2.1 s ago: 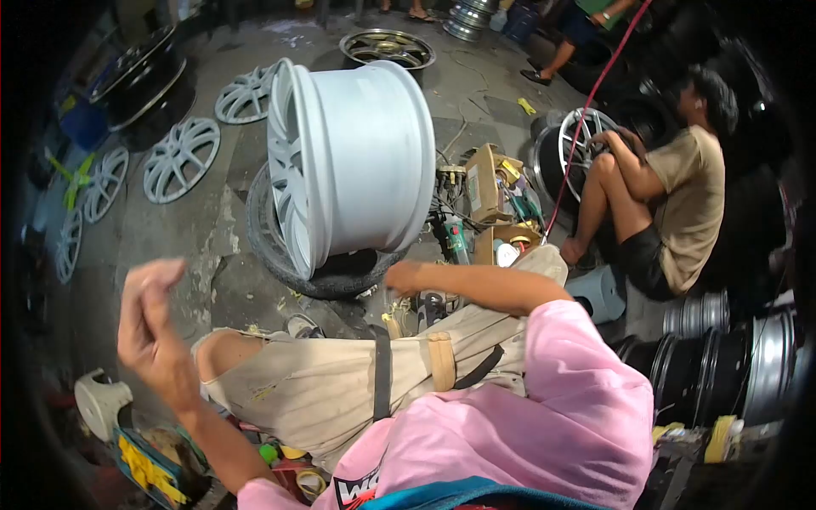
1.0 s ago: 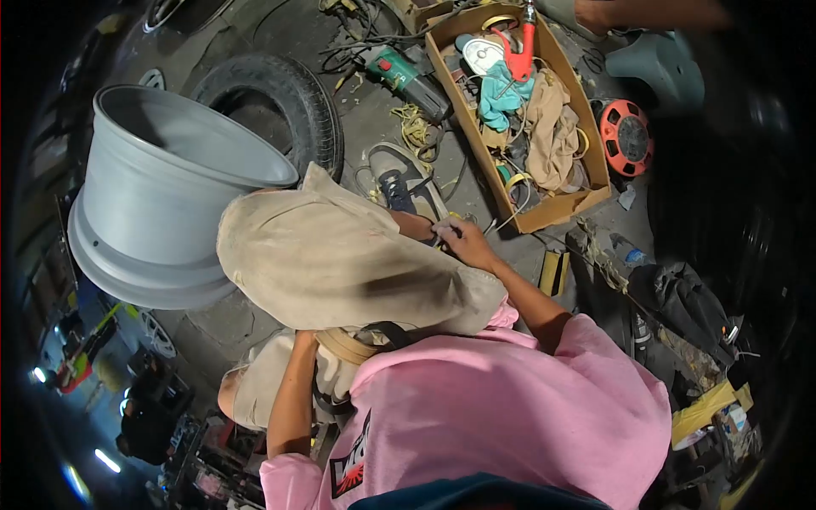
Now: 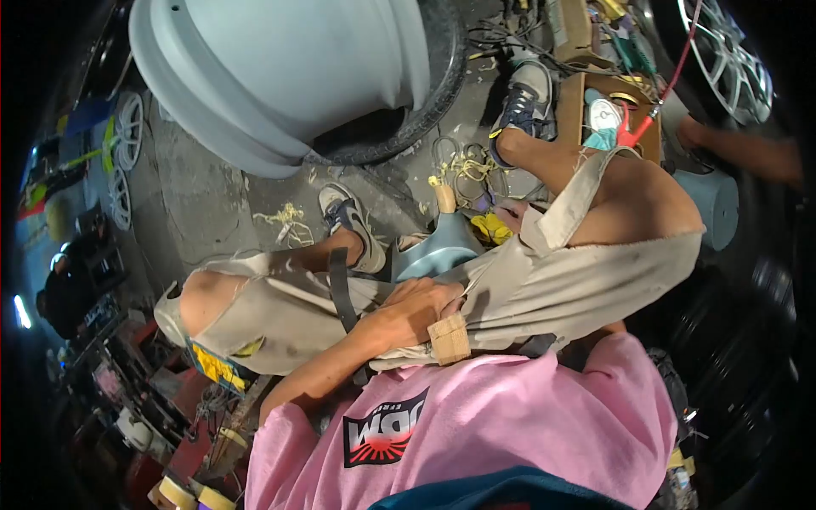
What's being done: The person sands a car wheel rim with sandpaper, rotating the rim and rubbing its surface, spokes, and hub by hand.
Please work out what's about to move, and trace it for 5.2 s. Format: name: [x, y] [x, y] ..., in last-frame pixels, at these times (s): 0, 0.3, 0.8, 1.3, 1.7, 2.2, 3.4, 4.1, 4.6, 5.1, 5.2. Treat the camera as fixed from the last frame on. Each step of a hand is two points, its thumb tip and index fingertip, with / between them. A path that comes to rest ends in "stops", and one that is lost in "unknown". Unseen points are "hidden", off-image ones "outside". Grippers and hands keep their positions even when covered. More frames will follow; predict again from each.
gray primed wheel rim: [281, 70] [281, 70] [281, 70] [281, 70] [281, 70] [281, 70] [281, 70] [308, 9] [313, 5] outside outside
tan sandpaper piece: [444, 196] [443, 193] [459, 192] [534, 193] [697, 211] [422, 260] hidden hidden hidden hidden hidden
small gray sandpaper scrap: hidden hidden hidden hidden hidden hidden hidden hidden hidden [668, 163] [680, 80]
left hand: [456, 311]/[449, 305] [440, 311]/[444, 289] [443, 298]/[439, 292] [439, 297]/[433, 283] [447, 387]/[445, 350] [402, 344]/[378, 312] [132, 157]/[156, 136] [173, 64]/[204, 54] [181, 60]/[206, 65] [158, 78]/[177, 82] [151, 82]/[175, 82]
right hand: [490, 208]/[489, 196] [447, 196]/[450, 177] [456, 188]/[465, 189] [580, 218]/[583, 208] [699, 279]/[702, 252] [437, 351]/[454, 307] [561, 246]/[566, 249] [619, 266]/[620, 262] [617, 262]/[616, 258] [669, 162]/[665, 150] [672, 81]/[659, 62]

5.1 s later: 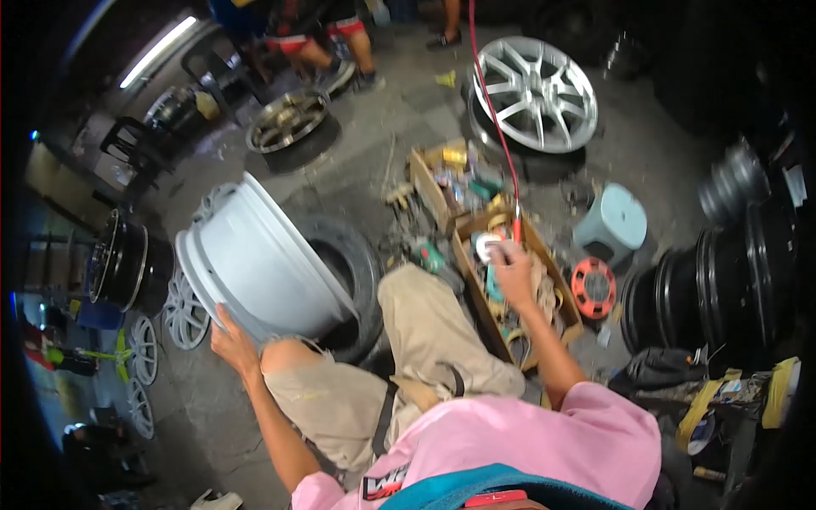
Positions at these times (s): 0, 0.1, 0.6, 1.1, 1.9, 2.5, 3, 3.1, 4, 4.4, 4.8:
gray primed wheel rim: [261, 265] [259, 263] [240, 291] [233, 300] [241, 295] [224, 288] [234, 273] [234, 274] [218, 287] [217, 291] [215, 302]
small gray sandpaper scrap: [495, 251] [425, 226] hidden hidden [334, 346] [378, 253] [329, 323] [326, 325] [338, 329] [299, 350] hidden
left hand: [218, 307]/[223, 312] [218, 308]/[225, 311] [207, 338]/[215, 337] [178, 308]/[189, 314] [164, 294]/[158, 292] [220, 281]/[198, 244] [166, 271]/[166, 263] [164, 272]/[164, 266] [148, 285]/[163, 274] [205, 260]/[193, 246] [149, 283]/[148, 276]
right hand: [493, 251]/[489, 246] [419, 233]/[415, 227] [299, 319]/[319, 313] [267, 329]/[288, 323] [332, 367]/[330, 339] [371, 253]/[373, 257] [333, 329]/[337, 322] [330, 331]/[334, 323] [339, 334]/[343, 327] [297, 374]/[289, 341] [263, 200]/[234, 214]

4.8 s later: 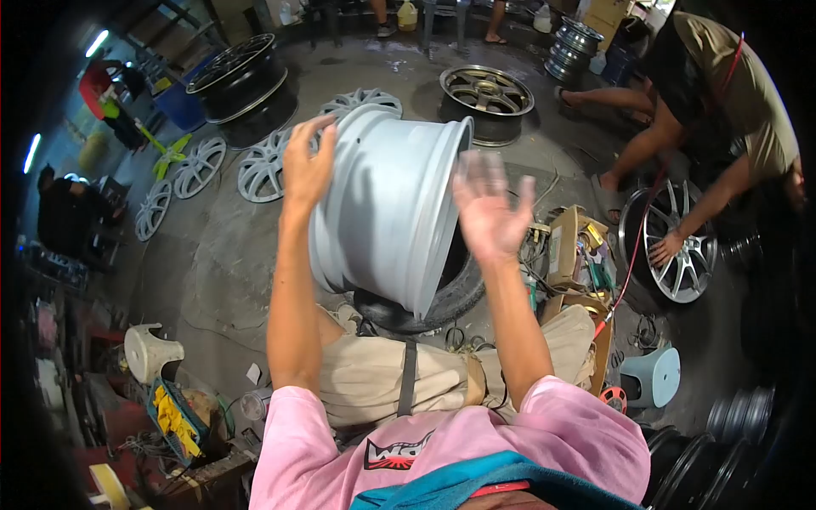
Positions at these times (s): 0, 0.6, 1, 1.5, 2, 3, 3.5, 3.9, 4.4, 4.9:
gray primed wheel rim: [385, 207] [409, 210] [395, 206] [400, 227] [408, 214] [425, 198] [420, 209] [382, 231] [452, 207] [420, 222]
white and tan sandpaper sheet: hidden hidden hidden hidden hidden [334, 408] [329, 406] [353, 338] [524, 269] [467, 189]
left hand: [331, 129]/[331, 120] [360, 138]/[352, 155] [349, 141]/[345, 150] [352, 186]/[346, 206] [424, 230]/[410, 236] [324, 410]/[328, 418] [324, 408]/[331, 413] [314, 334]/[324, 338] [474, 292]/[473, 306] [395, 225]/[379, 200]
right hand: [534, 179]/[491, 159] [406, 266]/[403, 262] [409, 258]/[408, 249] [460, 274]/[459, 252] [504, 213]/[509, 218] [492, 166]/[512, 172] [500, 175]/[515, 176] [421, 303]/[423, 240] [515, 281]/[508, 269] [519, 236]/[495, 236]

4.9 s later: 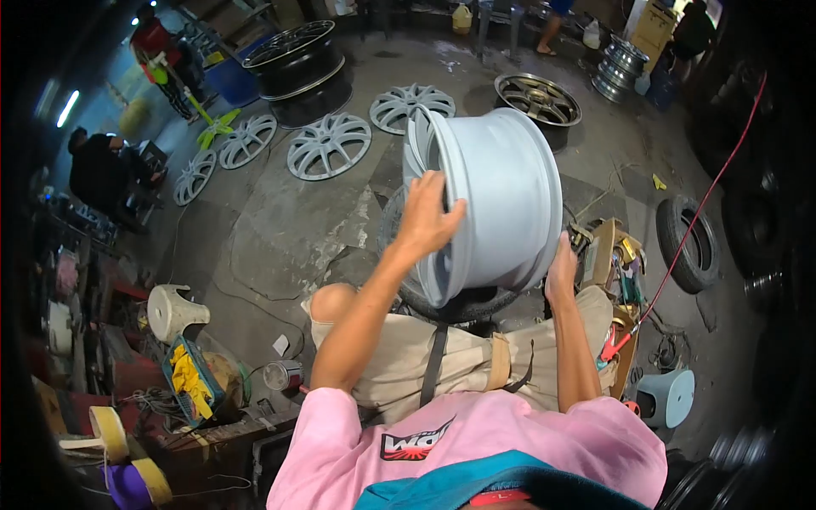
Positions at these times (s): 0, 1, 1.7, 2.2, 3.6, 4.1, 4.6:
gray primed wheel rim: [485, 204] [462, 187] [457, 191] [455, 193] [455, 198] [456, 190] [448, 187]
white and tan sandpaper sheet: [528, 181] [468, 112] [453, 110] hidden [502, 115] [503, 169] [512, 119]
left hand: [461, 204]/[448, 180] [417, 135]/[414, 145] [406, 128]/[412, 144] [389, 126]/[426, 136] [435, 147]/[412, 141] [433, 145]/[418, 152] [428, 145]/[413, 152]
right hand: [567, 232]/[544, 231] [464, 114]/[473, 114] [453, 109]/[467, 109] [426, 108]/[435, 115] [495, 110]/[510, 113] [518, 181]/[513, 168] [512, 127]/[518, 123]

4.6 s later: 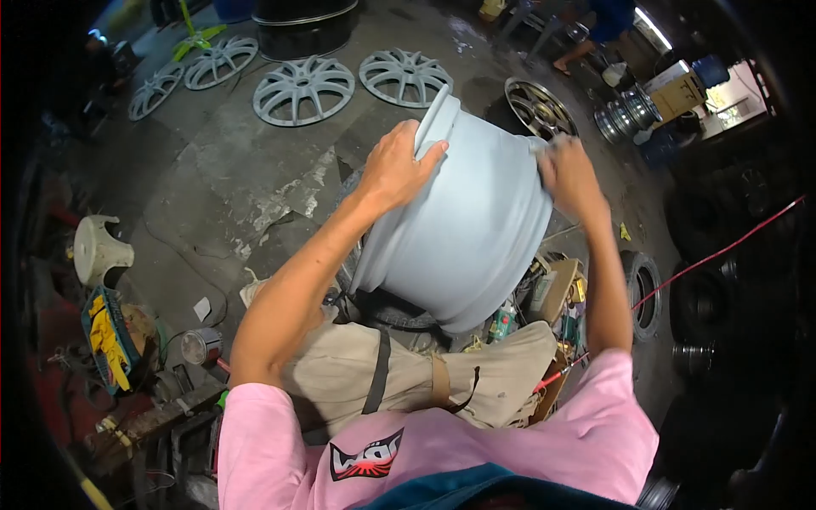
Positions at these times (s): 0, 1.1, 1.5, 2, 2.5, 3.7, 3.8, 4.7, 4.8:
gray primed wheel rim: [453, 214] [446, 213] [465, 217] [432, 190] [387, 185] [389, 181] [388, 184] [395, 178] [398, 179]
white and tan sandpaper sheet: [541, 148] [470, 249] [547, 221] [469, 233] [414, 242] [436, 213] [416, 221] [449, 263] [423, 306]
left hand: [443, 149]/[417, 148] [432, 140]/[420, 143] [433, 129]/[420, 133] [392, 109]/[368, 112] [317, 99]/[300, 108] [315, 102]/[312, 111] [309, 104]/[309, 109] [333, 101]/[321, 123] [335, 101]/[328, 124]
right hand: [538, 159]/[545, 156] [483, 267]/[464, 240] [557, 214]/[539, 213] [458, 217]/[437, 215] [425, 254]/[413, 252] [440, 227]/[432, 217] [410, 236]/[404, 229] [446, 286]/[431, 271] [435, 315]/[420, 311]

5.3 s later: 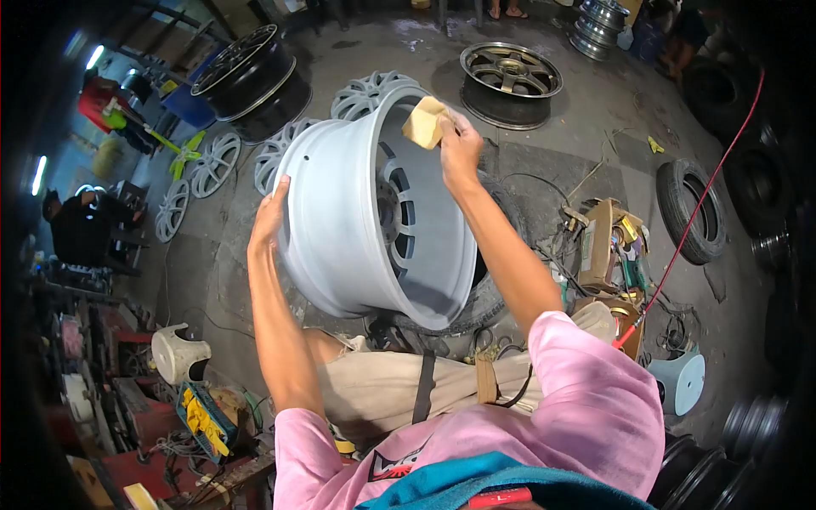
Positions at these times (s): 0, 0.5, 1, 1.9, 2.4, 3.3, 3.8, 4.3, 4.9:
white and tan sandpaper sheet: [425, 122] [386, 123] [398, 181] [422, 294] [396, 219] [458, 141] [353, 149] [347, 221] [427, 206]
left hand: [286, 176]/[297, 184] [285, 178]/[296, 188] [281, 180]/[291, 192] [291, 177]/[304, 183] [289, 179]/[299, 184] [281, 183]/[290, 189] [275, 188]/[286, 194] [271, 192]/[283, 197] [275, 194]/[288, 196]
right hand: [440, 115]/[437, 105] [391, 152]/[377, 144] [476, 207]/[480, 209] [426, 311]/[412, 297] [414, 249]/[387, 233] [455, 140]/[456, 134] [372, 146]/[356, 139] [364, 240]/[345, 238] [440, 217]/[424, 212]

